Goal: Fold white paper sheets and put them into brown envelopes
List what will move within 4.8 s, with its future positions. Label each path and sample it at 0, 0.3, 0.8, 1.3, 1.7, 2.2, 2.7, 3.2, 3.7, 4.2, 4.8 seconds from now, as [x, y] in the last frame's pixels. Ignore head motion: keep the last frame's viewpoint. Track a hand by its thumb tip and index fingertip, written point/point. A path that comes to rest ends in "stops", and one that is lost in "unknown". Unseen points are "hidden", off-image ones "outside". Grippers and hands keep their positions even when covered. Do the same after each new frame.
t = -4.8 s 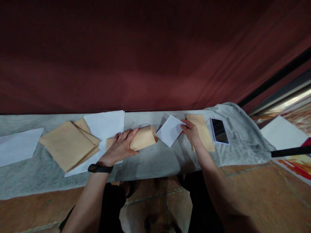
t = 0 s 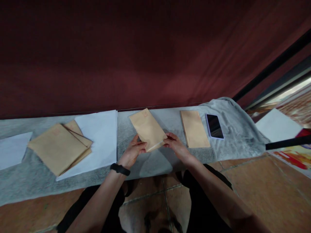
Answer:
left hand: [149, 144]/[146, 134] [146, 148]/[142, 134] [154, 131]/[155, 122] [157, 131]/[158, 123] [159, 146]/[160, 135] [160, 158]/[162, 149] [157, 156]/[163, 150] [154, 156]/[161, 150] [152, 157]/[160, 152] [150, 155]/[157, 153] [147, 151]/[142, 139]
right hand: [164, 140]/[163, 138] [163, 139]/[157, 135] [156, 145]/[152, 137] [161, 142]/[153, 139] [163, 136]/[157, 136] [151, 138]/[148, 131] [151, 127]/[151, 118] [154, 140]/[152, 131] [151, 137]/[148, 129] [152, 136]/[148, 130] [154, 164]/[155, 150]

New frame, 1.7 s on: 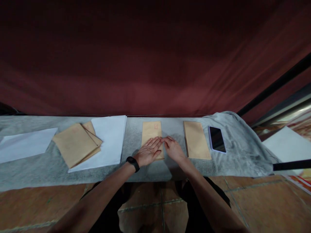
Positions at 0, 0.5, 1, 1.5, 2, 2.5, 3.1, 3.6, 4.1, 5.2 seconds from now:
left hand: [160, 152]/[163, 142] [160, 164]/[163, 155] [158, 161]/[164, 156] [155, 161]/[162, 157] [153, 162]/[161, 158] [152, 159]/[158, 158] [149, 155]/[146, 143] [149, 151]/[139, 136] [154, 151]/[146, 138] [159, 138]/[161, 130]
right hand: [166, 143]/[160, 142] [154, 144]/[152, 137] [155, 133]/[156, 125] [156, 146]/[155, 137] [154, 142]/[152, 135] [155, 142]/[152, 136] [154, 169]/[156, 155] [154, 158]/[155, 146] [156, 150]/[151, 151] [152, 165]/[149, 157]

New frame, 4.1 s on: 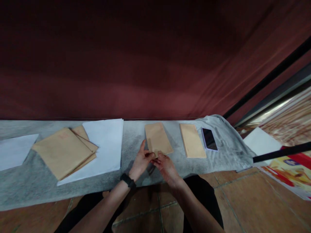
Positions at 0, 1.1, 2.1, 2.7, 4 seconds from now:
left hand: [156, 154]/[146, 141] [158, 141]/[159, 133] [166, 156]/[168, 148] [171, 174]/[172, 157] [169, 177]/[173, 162]
right hand: [159, 152]/[153, 154] [155, 168]/[150, 160] [170, 148]/[167, 153] [168, 148]/[162, 149] [152, 134]/[154, 126]

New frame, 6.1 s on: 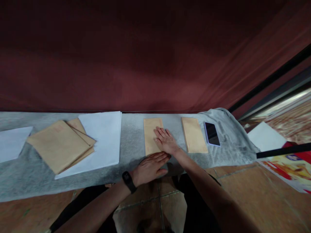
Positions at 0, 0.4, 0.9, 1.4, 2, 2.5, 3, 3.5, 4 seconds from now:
left hand: [166, 172]/[170, 159] [160, 145]/[164, 143] [162, 136]/[163, 129] [163, 131]/[162, 122] [165, 133]/[163, 125] [163, 147]/[165, 137] [166, 155]/[168, 146] [172, 165]/[171, 151] [172, 171]/[171, 153]
right hand: [156, 140]/[155, 131] [159, 151]/[157, 142] [154, 161]/[155, 148] [151, 165]/[153, 150] [161, 161]/[156, 158] [164, 153]/[162, 156] [165, 141]/[162, 145] [162, 142]/[157, 139] [160, 140]/[157, 134]

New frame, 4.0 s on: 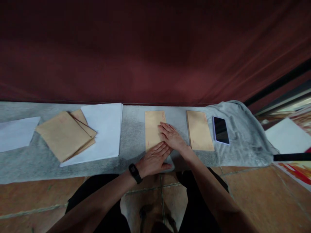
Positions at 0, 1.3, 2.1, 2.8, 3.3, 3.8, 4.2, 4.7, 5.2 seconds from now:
left hand: [173, 168]/[172, 149] [171, 176]/[174, 154] [167, 176]/[173, 157] [164, 144]/[164, 131] [164, 132]/[164, 123] [162, 127]/[162, 118] [166, 128]/[167, 119] [168, 130]/[169, 121] [169, 146]/[171, 137]
right hand: [162, 135]/[158, 127] [161, 130]/[163, 120] [162, 139]/[161, 128] [162, 146]/[160, 134] [157, 155]/[158, 143] [153, 165]/[152, 149] [151, 167]/[149, 152] [157, 157]/[151, 158] [170, 135]/[165, 138]

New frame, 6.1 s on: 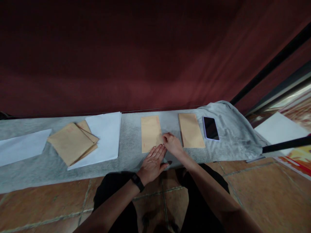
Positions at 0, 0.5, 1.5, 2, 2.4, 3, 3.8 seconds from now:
brown envelope: [151, 133] [151, 133] [150, 132] [143, 130] [152, 133] [153, 134] [154, 135]
left hand: [168, 165]/[166, 149] [168, 166]/[166, 152] [163, 157]/[163, 145] [144, 137]/[147, 137] [149, 146]/[151, 144] [152, 148]/[157, 150] [161, 158]/[159, 145]
right hand: [165, 138]/[162, 139] [165, 140]/[163, 141] [162, 141]/[159, 136] [162, 133]/[157, 131] [152, 146]/[148, 139] [152, 136]/[151, 129] [154, 129]/[155, 122]

